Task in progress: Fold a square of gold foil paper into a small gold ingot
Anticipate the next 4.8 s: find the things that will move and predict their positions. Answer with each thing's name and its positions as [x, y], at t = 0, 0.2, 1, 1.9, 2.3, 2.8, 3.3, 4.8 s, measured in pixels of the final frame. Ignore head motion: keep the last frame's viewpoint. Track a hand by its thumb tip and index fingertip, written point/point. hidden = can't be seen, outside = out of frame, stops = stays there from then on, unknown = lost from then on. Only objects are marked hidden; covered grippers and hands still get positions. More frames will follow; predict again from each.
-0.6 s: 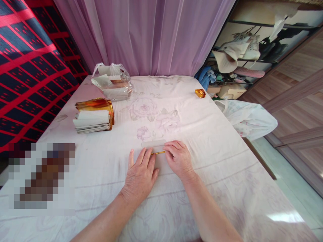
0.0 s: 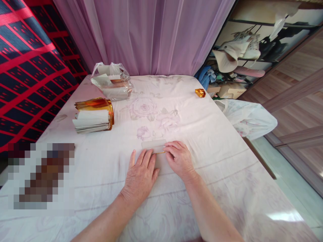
left hand: [157, 166]/[157, 155] [156, 166]/[156, 155] [157, 166]/[155, 153] [155, 166]/[151, 147] [157, 166]/[153, 150] [155, 166]/[151, 150] [154, 165]/[151, 150] [139, 153]/[143, 154]
right hand: [168, 150]/[162, 151] [169, 150]/[162, 151] [167, 152]/[162, 153] [167, 148]/[162, 147] [169, 144]/[163, 142] [171, 143]/[166, 140] [169, 146]/[166, 138] [170, 151]/[165, 146]

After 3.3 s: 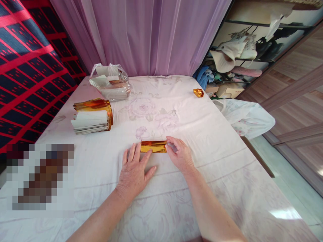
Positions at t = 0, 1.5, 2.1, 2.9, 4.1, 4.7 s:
left hand: [153, 165]/[150, 150] [138, 153]/[142, 154] [140, 154]/[142, 156] [139, 156]/[145, 155] [137, 153]/[142, 153] [137, 153]/[145, 151]
right hand: [168, 145]/[165, 138] [169, 150]/[164, 146] [173, 148]/[165, 145] [170, 146]/[166, 146] [168, 151]/[161, 149] [169, 150]/[159, 150]

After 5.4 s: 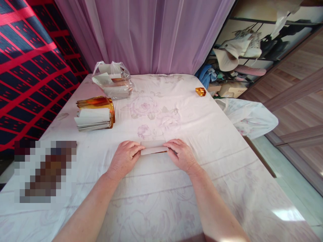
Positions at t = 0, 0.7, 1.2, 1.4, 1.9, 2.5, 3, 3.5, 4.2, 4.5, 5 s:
left hand: [138, 150]/[145, 149] [136, 149]/[143, 149] [139, 155]/[148, 154] [140, 158]/[149, 156] [147, 163]/[152, 155] [149, 158]/[153, 156] [156, 162]/[157, 151] [155, 162]/[153, 151] [145, 163]/[148, 156] stops
right hand: [170, 148]/[161, 146] [171, 146]/[163, 146] [173, 151]/[164, 151] [174, 151]/[164, 152] [165, 151]/[164, 153] [155, 148]/[157, 149] [168, 146]/[168, 147] [168, 146]/[168, 146] [168, 147]/[167, 146] [153, 163]/[148, 154] [161, 168]/[159, 153]

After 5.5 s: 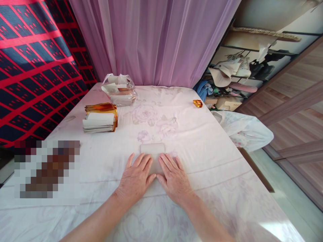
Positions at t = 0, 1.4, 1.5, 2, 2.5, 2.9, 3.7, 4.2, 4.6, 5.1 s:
gold foil paper sheet: [153, 157] [154, 156] [154, 156] [155, 153] [156, 152] [156, 152] [154, 153] [155, 153] [154, 154] [155, 139]
left hand: [156, 172]/[154, 159] [149, 170]/[148, 160] [149, 169]/[147, 159] [150, 157]/[148, 150] [153, 155]/[151, 147] [153, 156]/[151, 147] [150, 146]/[150, 141] [150, 147]/[153, 142] [149, 146]/[151, 142] [144, 136]/[146, 136]
right hand: [157, 173]/[158, 159] [161, 169]/[158, 159] [161, 169]/[158, 159] [162, 171]/[155, 161] [163, 171]/[154, 161] [170, 165]/[164, 157] [168, 165]/[164, 157] [168, 165]/[164, 156] [170, 163]/[166, 154] [179, 158]/[177, 150]

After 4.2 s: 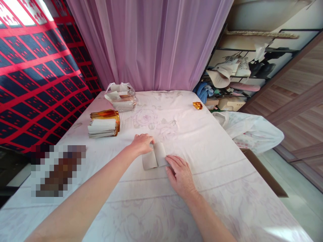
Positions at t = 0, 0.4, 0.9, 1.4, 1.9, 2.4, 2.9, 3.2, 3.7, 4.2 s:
gold foil paper sheet: [155, 156] [155, 156] [155, 142] [155, 164] [153, 164] [152, 163] [152, 161] [152, 161] [152, 158] [152, 158]
left hand: [150, 149]/[153, 145] [150, 149]/[152, 145] [144, 139]/[146, 139] [143, 164]/[148, 167] [142, 165]/[146, 167] [140, 163]/[145, 165] [148, 178]/[147, 169] [147, 169]/[146, 170] [150, 175]/[155, 166] [159, 187]/[159, 170]
right hand: [168, 167]/[164, 159] [170, 166]/[166, 156] [178, 160]/[176, 152] [182, 158]/[180, 149] [172, 168]/[162, 161] [162, 178]/[157, 167] [161, 172]/[156, 168] [162, 171]/[159, 168] [163, 163]/[160, 162] [162, 162]/[161, 162]

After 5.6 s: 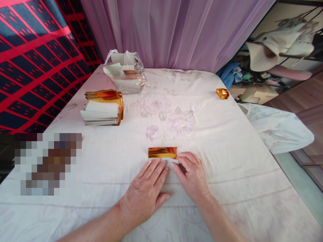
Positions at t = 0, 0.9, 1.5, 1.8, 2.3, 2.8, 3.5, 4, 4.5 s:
right hand: [174, 162]/[174, 164] [174, 161]/[174, 164] [174, 161]/[176, 162] [178, 159]/[178, 164] [178, 159]/[178, 163] [177, 159]/[178, 163] [178, 158]/[179, 158] [178, 160]/[175, 159] [173, 166]/[167, 160]

